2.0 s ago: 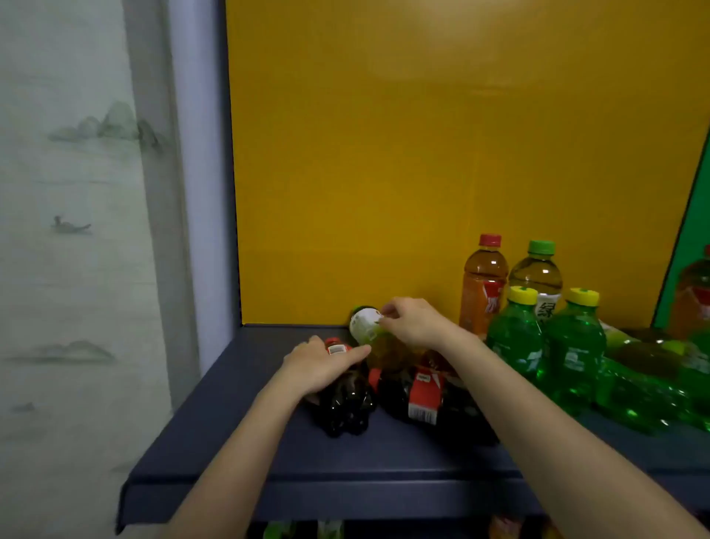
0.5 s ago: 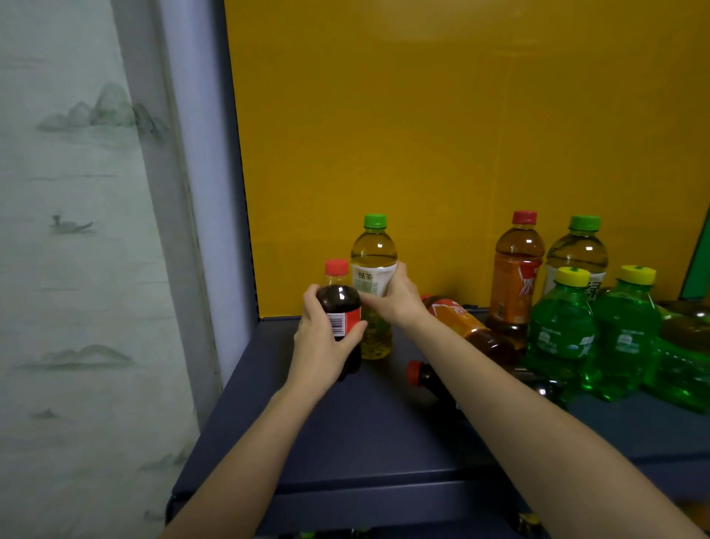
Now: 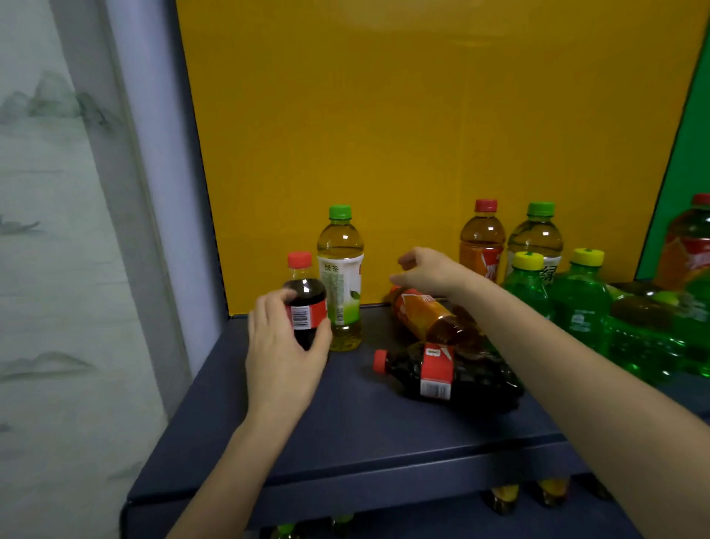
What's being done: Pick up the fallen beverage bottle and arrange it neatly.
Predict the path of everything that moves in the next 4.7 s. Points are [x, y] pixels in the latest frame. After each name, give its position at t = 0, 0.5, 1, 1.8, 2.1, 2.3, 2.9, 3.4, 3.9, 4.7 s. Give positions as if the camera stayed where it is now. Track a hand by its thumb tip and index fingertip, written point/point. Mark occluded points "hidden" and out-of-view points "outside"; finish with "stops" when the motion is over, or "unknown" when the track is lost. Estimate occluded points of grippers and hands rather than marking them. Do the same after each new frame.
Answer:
small cola bottle with red cap: [447, 374] [452, 376] [450, 377] [382, 333] [376, 330] [373, 330] stops
iced tea bottle with red cap: [433, 319] [436, 320] [423, 306] [422, 289] [419, 288] stops
green soda bottle with yellow cap: [641, 348] [641, 348] [641, 348] [641, 348] [641, 348] [641, 348] [641, 348] [632, 339] [615, 336] [607, 309]
green tea bottle with green cap: [643, 306] [643, 306] [643, 306] [643, 306] [643, 306] [643, 306] [643, 306] [644, 288] [617, 299] [590, 290]
left hand: [326, 317]/[298, 291] [453, 355]/[410, 370] [471, 331]/[422, 342] [419, 326]/[373, 278] [412, 330]/[370, 279] [409, 332]/[350, 278] [606, 368]/[612, 368] [664, 336]/[596, 322] [625, 314]/[550, 316] [638, 315]/[574, 298]
right hand: [387, 273]/[400, 255] [403, 312]/[423, 293] [408, 323]/[433, 290] [391, 317]/[424, 270] [390, 317]/[424, 268] [397, 328]/[427, 273] [658, 341]/[637, 332] [627, 300]/[608, 281] [607, 296]/[601, 291] [599, 300]/[587, 288]

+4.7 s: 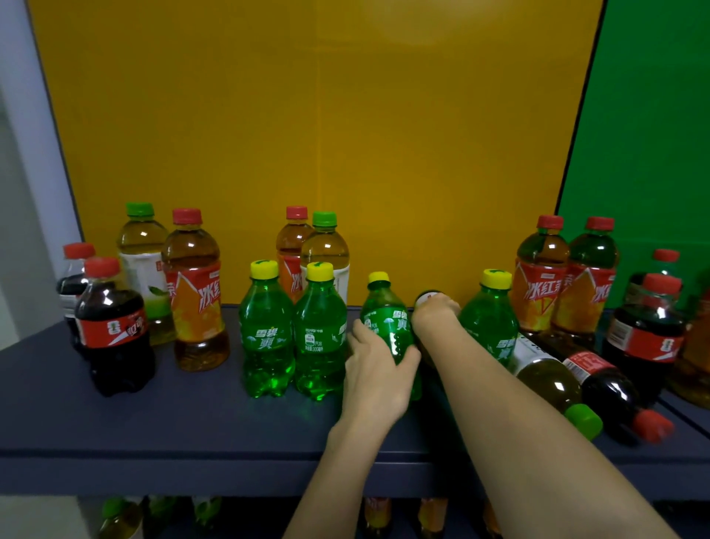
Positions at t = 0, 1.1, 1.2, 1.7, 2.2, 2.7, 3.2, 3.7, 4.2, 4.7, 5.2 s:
green soda bottle with yellow cap: [387, 331] [369, 329] [369, 329] [368, 335] [368, 335] [368, 335] [368, 335] [368, 335] [368, 335] [368, 335] hidden
green tea bottle with green cap: [428, 311] [405, 288] [407, 287] [405, 295] [405, 295] [405, 295] [405, 295] [405, 295] [405, 295] [405, 295] hidden
green tea bottle with green cap: [546, 380] [546, 380] [546, 380] [546, 380] [547, 376] [534, 373] [555, 326] [513, 296] [507, 297] [510, 279] [510, 279]
small cola bottle with red cap: [605, 389] [605, 389] [605, 389] [605, 389] [599, 388] [592, 391] [625, 354] [595, 345] [581, 343] [573, 337] [573, 337]
left hand: [410, 340]/[363, 315] [392, 358]/[337, 310] [393, 360]/[337, 310] [440, 404]/[441, 370] [530, 405]/[580, 347] [520, 417]/[569, 364] [591, 361]/[571, 291] [559, 263]/[502, 250] [540, 268]/[475, 245] outside outside
right hand: [427, 323]/[431, 309] [388, 328]/[421, 294] [390, 331]/[425, 292] [526, 405]/[497, 370] [664, 406]/[607, 358] [637, 423]/[584, 376] [646, 356]/[620, 306] [607, 334]/[612, 285] [582, 354]/[615, 291] outside outside

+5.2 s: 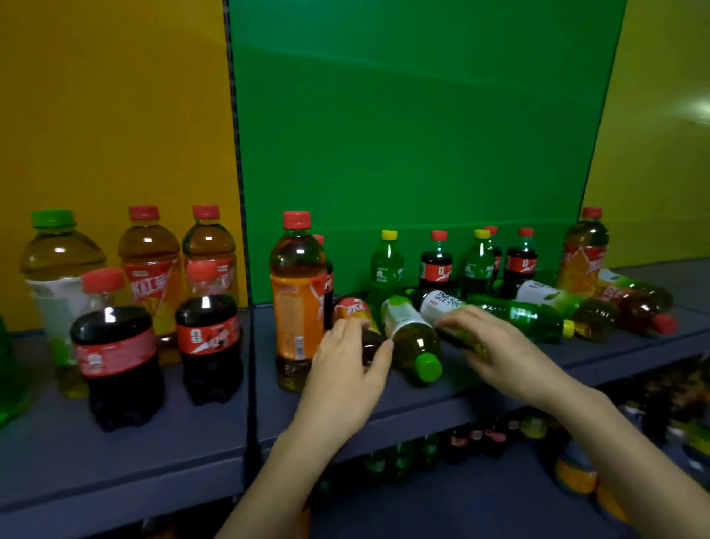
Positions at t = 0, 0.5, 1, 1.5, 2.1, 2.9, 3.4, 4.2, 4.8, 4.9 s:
iced tea bottle with red cap: [357, 325] [360, 345] [355, 335] [364, 288] [355, 290] [339, 299] stops
green tea bottle with green cap: [408, 333] [417, 337] [431, 326] [432, 279] [416, 281] stops
green tea bottle with green cap: [453, 317] [453, 317] [453, 317] [453, 317] [453, 317] [462, 328] [444, 334] [475, 290] [469, 283] [467, 283]
green soda bottle with yellow cap: [521, 319] [521, 319] [521, 319] [521, 319] [521, 319] [499, 321] [500, 317] [500, 294] [476, 285] [475, 285]
left hand: [393, 333]/[380, 319] [379, 309]/[340, 298] [390, 310]/[345, 304] [395, 283]/[343, 256] [383, 303]/[338, 265] [485, 287]/[433, 297] [471, 297]/[425, 307] [512, 273]/[460, 257] [508, 286]/[458, 260] [507, 287]/[455, 259]
right hand: [464, 350]/[432, 323] [435, 338]/[394, 323] [435, 346]/[403, 305] [427, 276]/[411, 246] [416, 268]/[411, 247] [540, 322]/[520, 299] [529, 331]/[526, 295] [530, 296]/[506, 264] [485, 282]/[467, 255] [483, 281]/[466, 257]

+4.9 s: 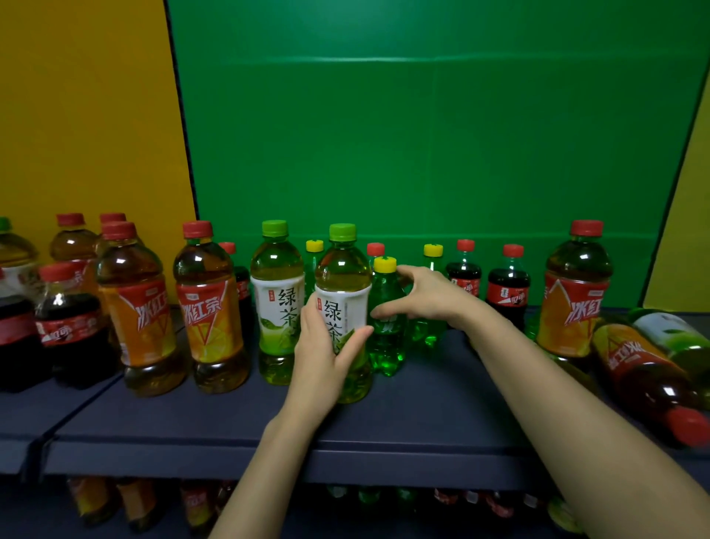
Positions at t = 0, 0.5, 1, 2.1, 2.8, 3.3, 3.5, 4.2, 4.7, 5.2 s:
green tea bottle with green cap: [522, 365] [522, 365] [526, 369] [501, 321] [478, 314] stops
iced tea bottle with red cap: [643, 378] [643, 378] [636, 380] [676, 314] [652, 312] [646, 312] stops
green tea bottle with green cap: [677, 339] [677, 339] [677, 339] [677, 339] [677, 339] [680, 364] [668, 363] outside outside outside
green soda bottle with yellow cap: hidden hidden hidden [621, 338] [621, 338] [621, 338] [621, 338] [578, 321] [605, 296] [643, 312]
left hand: [373, 327]/[330, 283] [372, 329]/[348, 290] [515, 318]/[477, 318] [532, 300]/[484, 254] [509, 320]/[454, 267] [675, 335]/[653, 329] outside [620, 331]/[593, 296] [640, 306]/[620, 278] [678, 308]/[626, 277]
right hand: [368, 314]/[373, 280] [435, 306]/[436, 286] [684, 368]/[624, 342] [705, 312]/[670, 264] [689, 302]/[657, 277] [661, 320]/[696, 319] [650, 331]/[667, 320] outside outside outside

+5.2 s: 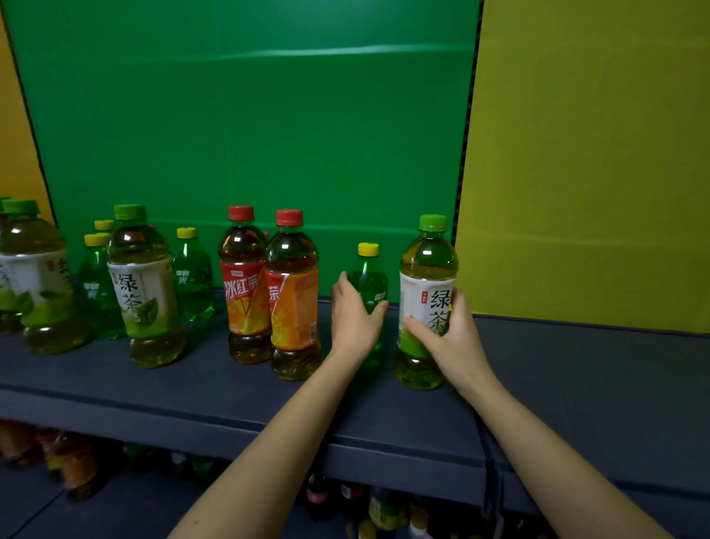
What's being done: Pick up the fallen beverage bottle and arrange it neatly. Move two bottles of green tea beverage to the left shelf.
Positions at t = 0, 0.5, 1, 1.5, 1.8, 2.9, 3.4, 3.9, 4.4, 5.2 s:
green tea bottle with green cap: [144, 287] [144, 287] [150, 287] [10, 308] outside outside outside outside outside outside
green tea bottle with green cap: [426, 302] [401, 311] [223, 304] [130, 310] outside outside outside outside outside outside
left hand: [383, 300]/[345, 267] [261, 349]/[262, 341] [181, 311]/[146, 279] [48, 333]/[28, 290] outside outside outside outside outside outside
right hand: [399, 320]/[428, 289] [364, 314]/[391, 286] [183, 316]/[239, 277] [94, 322]/[143, 284] outside outside outside outside outside outside

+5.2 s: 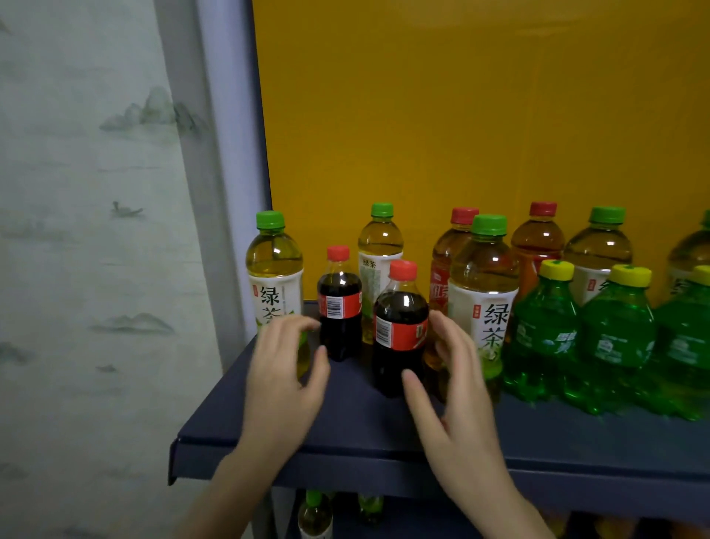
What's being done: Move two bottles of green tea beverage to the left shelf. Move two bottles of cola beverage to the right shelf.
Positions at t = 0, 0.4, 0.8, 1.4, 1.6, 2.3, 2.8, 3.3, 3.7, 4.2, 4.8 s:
small cola bottle with red cap: [339, 303] [338, 303] [340, 298] [365, 301] [457, 305] outside outside outside outside outside outside
small cola bottle with red cap: [401, 330] [394, 328] [428, 365] [596, 393] outside hidden hidden outside outside outside outside
left hand: [325, 346]/[318, 321] [356, 318]/[317, 285] [372, 307]/[321, 286] [413, 313]/[375, 273] [533, 341]/[473, 268] outside outside outside outside outside outside
right hand: [400, 366]/[426, 306] [356, 347]/[401, 305] [382, 384]/[422, 327] [528, 399]/[587, 359] [676, 423]/outside unknown

